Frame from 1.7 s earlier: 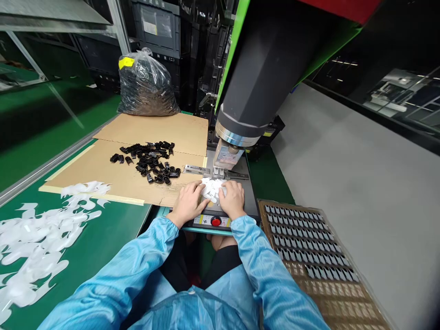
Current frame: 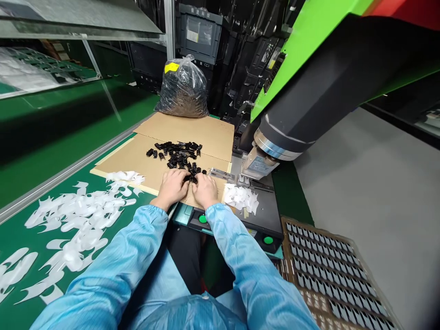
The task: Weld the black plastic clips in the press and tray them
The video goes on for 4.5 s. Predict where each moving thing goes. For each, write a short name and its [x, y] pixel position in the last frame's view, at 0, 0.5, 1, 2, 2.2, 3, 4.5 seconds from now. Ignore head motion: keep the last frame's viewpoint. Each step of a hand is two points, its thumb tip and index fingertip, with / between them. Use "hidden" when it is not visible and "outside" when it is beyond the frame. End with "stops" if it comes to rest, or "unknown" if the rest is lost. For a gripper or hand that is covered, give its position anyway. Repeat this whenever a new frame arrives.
black plastic clip: [188, 178] [196, 181] [218, 185] [243, 182] [244, 182] [244, 182] hidden
black plastic clip: [195, 180] [201, 182] [247, 186] [250, 185] [249, 184] [249, 184] hidden
left hand: [188, 181]/[191, 175] [197, 185]/[196, 184] [218, 188]/[218, 184] [243, 190]/[239, 178] [224, 204]/[224, 188] [203, 218]/[214, 201] [240, 211]/[239, 194]
right hand: [194, 183]/[195, 179] [204, 186]/[202, 181] [250, 192]/[246, 185] [255, 193]/[253, 185] [265, 218]/[265, 206] [270, 240]/[267, 221] [251, 197]/[249, 196]

